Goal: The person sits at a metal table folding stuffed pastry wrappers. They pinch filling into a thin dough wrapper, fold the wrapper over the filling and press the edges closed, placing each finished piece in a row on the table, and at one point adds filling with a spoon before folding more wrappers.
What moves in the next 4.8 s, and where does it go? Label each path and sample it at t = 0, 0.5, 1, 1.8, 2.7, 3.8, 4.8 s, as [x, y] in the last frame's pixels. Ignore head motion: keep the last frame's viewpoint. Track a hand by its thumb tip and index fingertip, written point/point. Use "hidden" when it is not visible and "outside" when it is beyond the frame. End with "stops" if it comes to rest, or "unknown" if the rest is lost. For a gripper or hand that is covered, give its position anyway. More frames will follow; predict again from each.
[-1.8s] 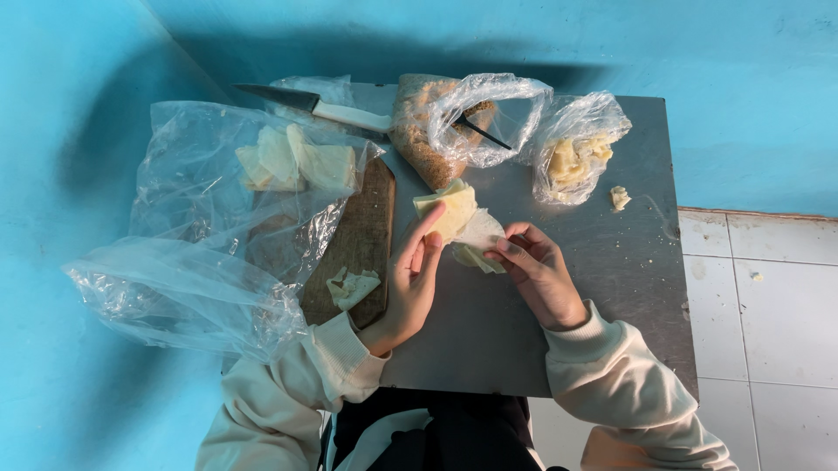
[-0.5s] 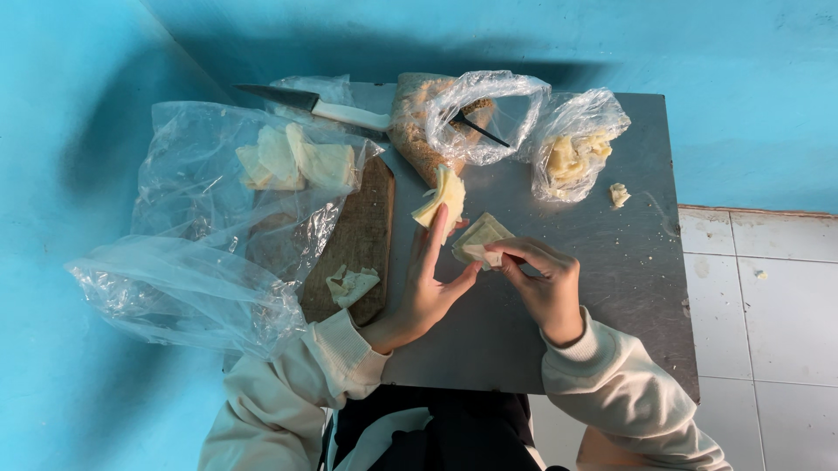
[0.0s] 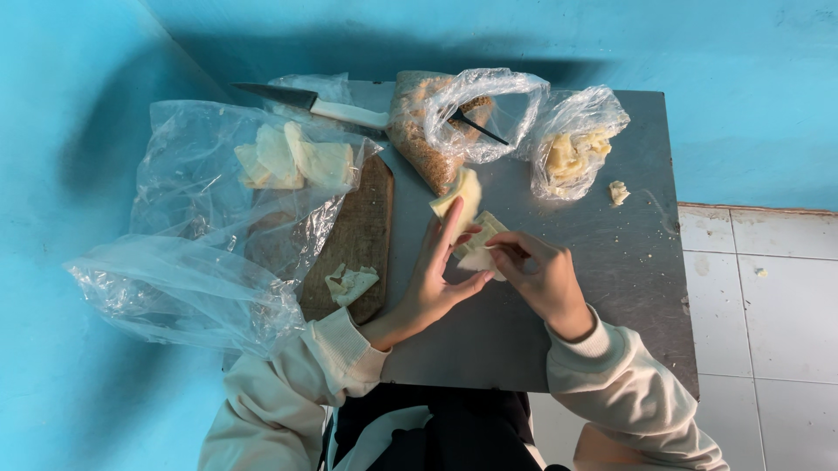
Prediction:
stack of pale dough wrappers: [460, 199] [454, 202] [452, 198] [456, 198] [453, 198] [491, 242] [487, 253]
thin square dough wrapper: [479, 255] [490, 256] [485, 258] [484, 257] [485, 256] [497, 263] [497, 263]
left hand: [492, 279]/[457, 201] [479, 263]/[457, 195] [468, 255]/[458, 197] [473, 258]/[465, 200] [472, 258]/[460, 200] [468, 262]/[447, 201] [460, 238]/[505, 243]
right hand: [494, 258]/[496, 239] [499, 249]/[495, 236] [492, 249]/[498, 237] [489, 248]/[497, 239] [489, 248]/[499, 231] [508, 235]/[512, 213] [476, 270]/[491, 260]

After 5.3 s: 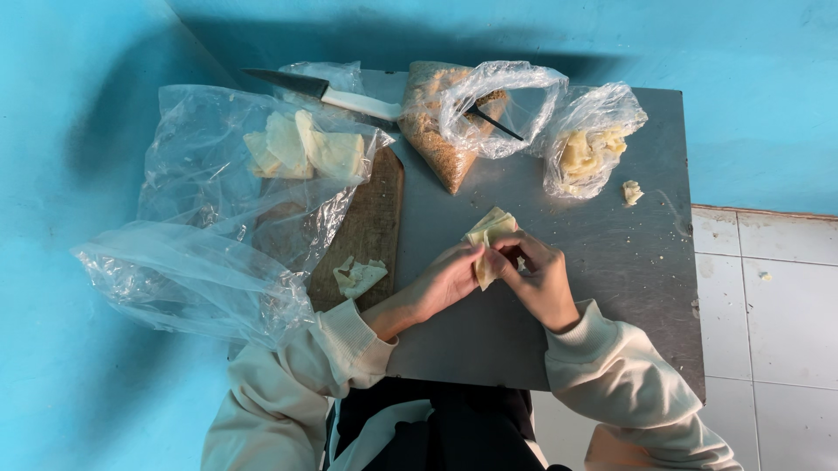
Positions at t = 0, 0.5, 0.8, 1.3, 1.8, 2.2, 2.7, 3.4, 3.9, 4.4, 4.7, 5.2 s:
stack of pale dough wrappers: [486, 253] [475, 237] [476, 236] [462, 222] [466, 226] [451, 228] [461, 239] [462, 243] [450, 225] [488, 269] [488, 268] [489, 249]
thin square dough wrapper: hidden [505, 228] [514, 227] [534, 227] [503, 242] [493, 250] [493, 261] [492, 264] [485, 264] hidden hidden hidden
left hand: [477, 241]/[509, 238] [472, 228]/[488, 220] [470, 224]/[487, 219] [459, 223]/[474, 203] [478, 246]/[482, 216] [474, 243]/[465, 214] [478, 256]/[474, 233] [476, 260]/[478, 235] [450, 226]/[459, 211] [462, 241]/[493, 246] [463, 240]/[497, 245] [464, 232]/[498, 236]
right hand: [493, 257]/[496, 247] [527, 229]/[526, 226] [540, 224]/[536, 219] [551, 217]/[551, 215] [523, 227]/[519, 218] [507, 244]/[503, 239] [497, 253]/[505, 254] [492, 263]/[511, 247] [494, 261]/[511, 252] [491, 268]/[489, 239] [493, 261]/[497, 243] [476, 271]/[498, 265]

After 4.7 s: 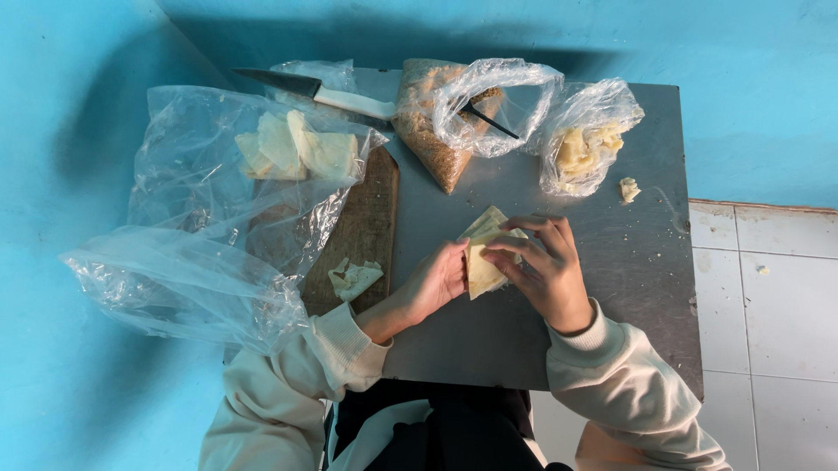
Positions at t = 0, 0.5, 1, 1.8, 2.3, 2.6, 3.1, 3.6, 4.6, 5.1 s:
stack of pale dough wrappers: [486, 266] [486, 247] [485, 237] [484, 237] [482, 233] [485, 250] [484, 265] [466, 252] [465, 237] [459, 233]
thin square dough wrapper: hidden hidden hidden hidden hidden [490, 248] [534, 232] [494, 245] [507, 245] [509, 251]
left hand: [460, 238]/[495, 242] [461, 230]/[495, 234] [461, 226]/[491, 230] [461, 229]/[489, 228] [494, 256]/[497, 226] [488, 256]/[497, 235] [489, 256]/[505, 254] [474, 236]/[490, 234] [488, 249]/[483, 225] [486, 251]/[476, 226]
right hand: [491, 259]/[494, 241] [473, 269]/[496, 263] [477, 273]/[486, 251] [476, 272]/[484, 249] [499, 246]/[496, 227] [504, 243]/[503, 223] [565, 210]/[572, 197] [510, 248]/[510, 231] [520, 234]/[515, 222] [514, 243]/[514, 231]

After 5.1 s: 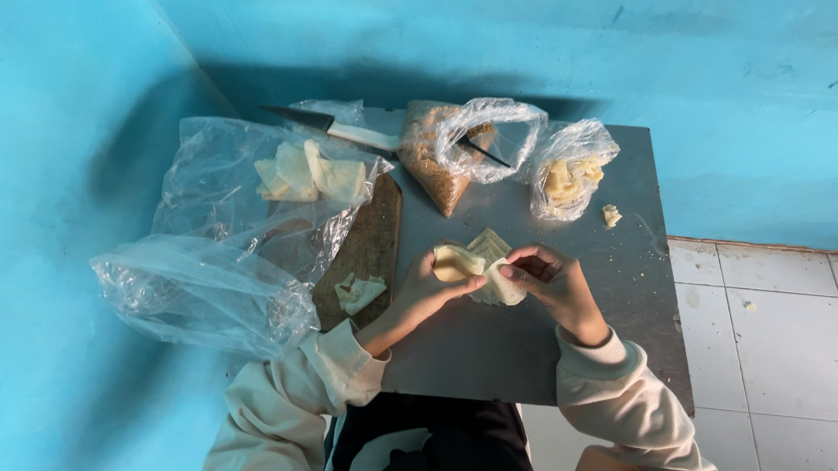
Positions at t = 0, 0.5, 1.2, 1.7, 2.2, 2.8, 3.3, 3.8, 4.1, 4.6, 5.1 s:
stack of pale dough wrappers: [456, 263] [447, 278] [450, 278] [452, 273] [447, 271] [461, 298] [462, 297] [464, 305] [464, 305] [440, 283] [432, 280]
thin square dough wrapper: [504, 281] [492, 290] [484, 295] [484, 290] [481, 291] hidden hidden hidden hidden [491, 302] hidden
left hand: [481, 281]/[471, 257] [467, 293]/[459, 270] [465, 294]/[457, 265] [465, 285]/[457, 260] [466, 282]/[456, 257] [442, 265]/[478, 273] [442, 264]/[480, 265] [464, 315]/[482, 275] [456, 303]/[486, 274] [463, 300]/[465, 266] [456, 297]/[450, 267]
right hand: [509, 273]/[508, 262] [495, 293]/[501, 260] [488, 291]/[496, 263] [490, 287]/[498, 258] [489, 286]/[496, 268] [481, 294]/[482, 273] [482, 300]/[486, 291] [493, 291]/[496, 283] [499, 287]/[502, 280] [504, 290]/[514, 272] [498, 305]/[502, 298]

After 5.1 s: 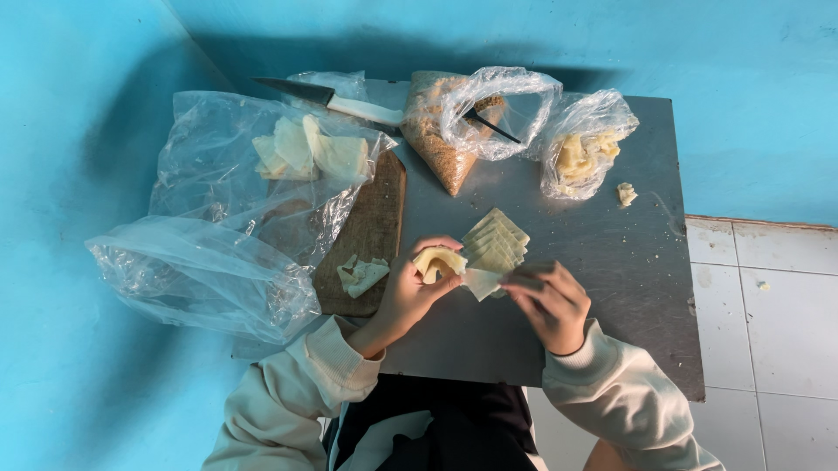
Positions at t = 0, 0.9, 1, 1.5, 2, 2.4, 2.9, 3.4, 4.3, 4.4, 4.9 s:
stack of pale dough wrappers: [439, 260] [453, 267] [454, 268] [451, 256] [383, 217] [378, 213] [373, 221] stops
left hand: [462, 277]/[456, 247] [470, 286]/[465, 256] [470, 287]/[465, 256] [447, 251]/[444, 232] [378, 206]/[369, 201] [368, 208]/[361, 179] [404, 242]/[396, 212] [476, 258]/[482, 227] [463, 248]/[465, 225] [464, 246]/[461, 219] [487, 277]/[472, 216]
right hand: [505, 286]/[509, 278] [503, 279]/[510, 268] [502, 280]/[509, 266] [513, 270]/[525, 260] [532, 244]/[539, 234] [542, 181]/[570, 140] [531, 182]/[554, 146] [537, 173]/[565, 132] [557, 180]/[581, 163] [569, 177]/[584, 163] [534, 230]/[506, 246]

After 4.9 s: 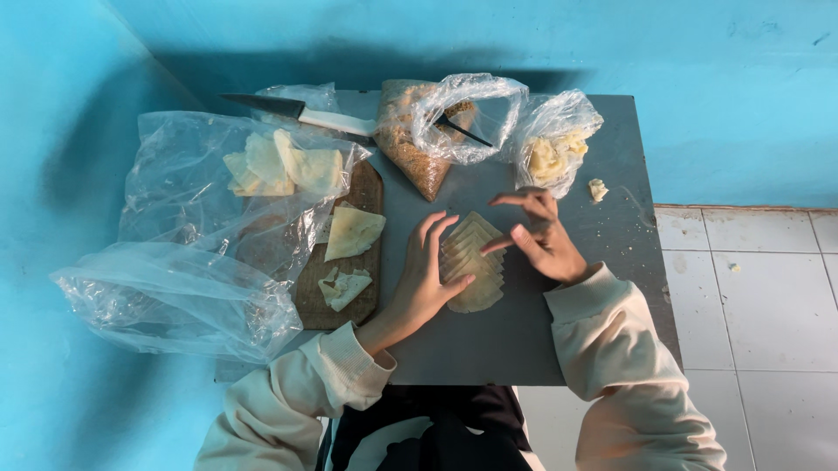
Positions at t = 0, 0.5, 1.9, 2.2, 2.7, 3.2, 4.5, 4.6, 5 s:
left hand: [472, 278]/[452, 219] [467, 277]/[463, 241] [473, 278]/[459, 242] [473, 278]/[458, 241] [472, 281]/[468, 253] stops
right hand: [514, 229]/[488, 246] [490, 264]/[478, 253] [490, 291]/[473, 262] [490, 280]/[473, 248] [493, 263]/[476, 245] [498, 259]/[489, 229] [546, 186]/[563, 172] [556, 179]/[564, 176] [505, 243]/[481, 240]

